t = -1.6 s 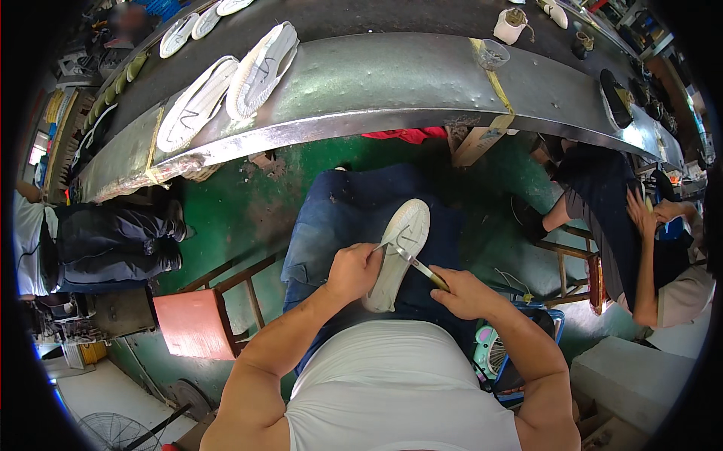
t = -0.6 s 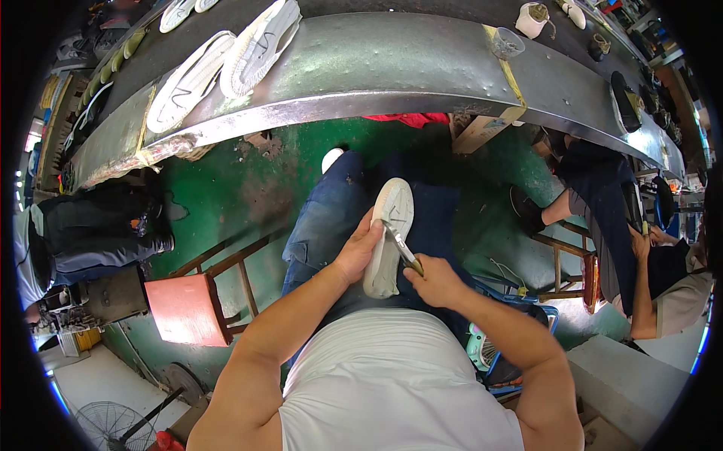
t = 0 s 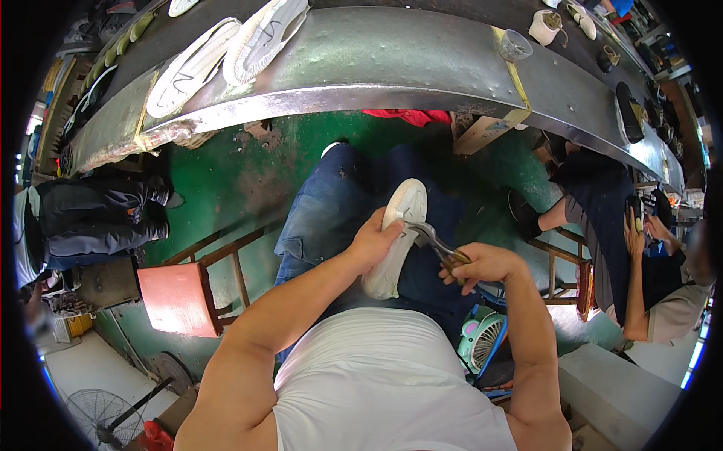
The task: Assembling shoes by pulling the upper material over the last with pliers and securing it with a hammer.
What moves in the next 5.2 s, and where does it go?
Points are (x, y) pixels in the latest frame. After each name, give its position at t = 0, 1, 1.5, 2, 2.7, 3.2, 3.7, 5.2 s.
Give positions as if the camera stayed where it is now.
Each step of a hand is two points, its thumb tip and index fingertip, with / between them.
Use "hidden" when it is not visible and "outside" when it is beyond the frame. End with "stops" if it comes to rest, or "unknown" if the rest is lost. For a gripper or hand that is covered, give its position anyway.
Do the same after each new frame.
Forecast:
metal lasting pliers: (441, 248) (405, 271) (422, 286) (413, 260) (432, 250) (432, 245) (439, 249) (428, 242)
white shoe on a last: (396, 237) (394, 239) (402, 242) (397, 236) outside outside stops
white shoe on a last: (264, 38) (264, 38) (264, 38) (264, 38) (264, 38) (263, 38) (363, 209) (383, 239)
left hand: (402, 222)/(398, 209) (405, 228)/(403, 218) (392, 259)/(382, 230) (390, 271)/(373, 222) outside (295, 3)/(273, 3) (363, 167)/(360, 135) (391, 220)/(392, 172)
right hand: (453, 273)/(443, 268) (421, 287)/(423, 271) (434, 297)/(439, 289) (421, 279)/(431, 277) (436, 264)/(426, 272) (438, 258)/(426, 267) (434, 271)/(431, 269) (430, 264)/(413, 261)

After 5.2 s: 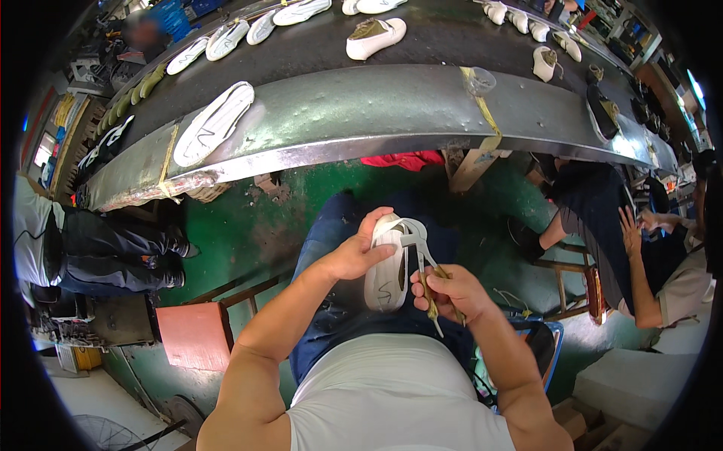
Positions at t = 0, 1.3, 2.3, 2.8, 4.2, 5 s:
metal lasting pliers: (425, 259) (416, 264) (445, 269) (409, 283) (450, 255) (442, 267)
white shoe on a last: (386, 263) (382, 261) (403, 260) stops
left hand: (393, 246)/(390, 205) (385, 228)/(386, 210) (389, 294)/(389, 252) (371, 253)/(387, 253) (390, 295)/(382, 256) (401, 259)/(396, 248)
right hand: (429, 278)/(414, 278) (421, 292)/(422, 292) (446, 291)/(449, 283) (420, 300)/(426, 293) (445, 273)/(444, 271) (447, 290)/(448, 284)

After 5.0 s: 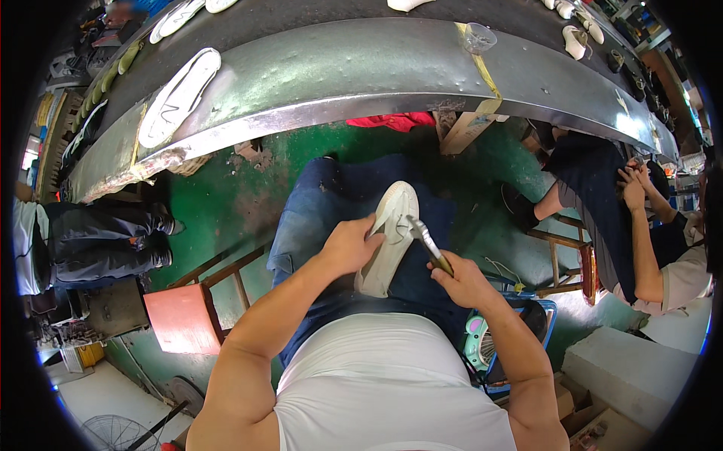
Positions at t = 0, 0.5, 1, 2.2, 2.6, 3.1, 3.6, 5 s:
metal lasting pliers: (430, 245) (418, 237) (396, 242) (409, 265) (422, 274) (420, 252) (433, 255) (430, 245)
white shoe on a last: (387, 239) (392, 240) (381, 236) (385, 239) (395, 243) (391, 238) (343, 165) outside
white shoe on a last: (179, 98) (179, 98) (179, 98) (179, 98) (179, 98) (179, 98) (179, 98) (212, 93)
left hand: (385, 236)/(381, 222) (388, 233)/(378, 235) (377, 216)/(382, 212) (399, 225)/(390, 219) (389, 268)/(369, 227) (392, 269)/(362, 223) (327, 196)/(334, 152) (213, 99)/(191, 47)
right hand: (435, 270)/(436, 263) (425, 258)/(430, 264) (395, 262)/(401, 270) (422, 280)/(427, 269) (431, 285)/(438, 295) (424, 274)/(432, 276) (440, 261)/(433, 276) (421, 268)/(430, 262)

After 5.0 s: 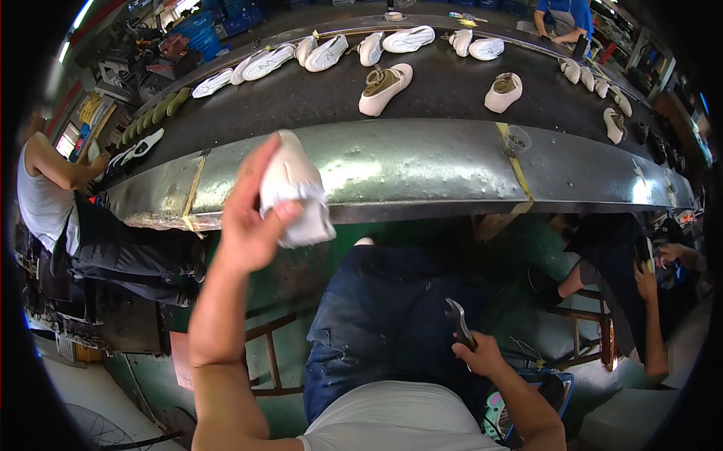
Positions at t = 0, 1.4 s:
white shoe on a last: (294, 189) (414, 324)
left hand: (298, 198)/(275, 139) (418, 296)/(421, 273)

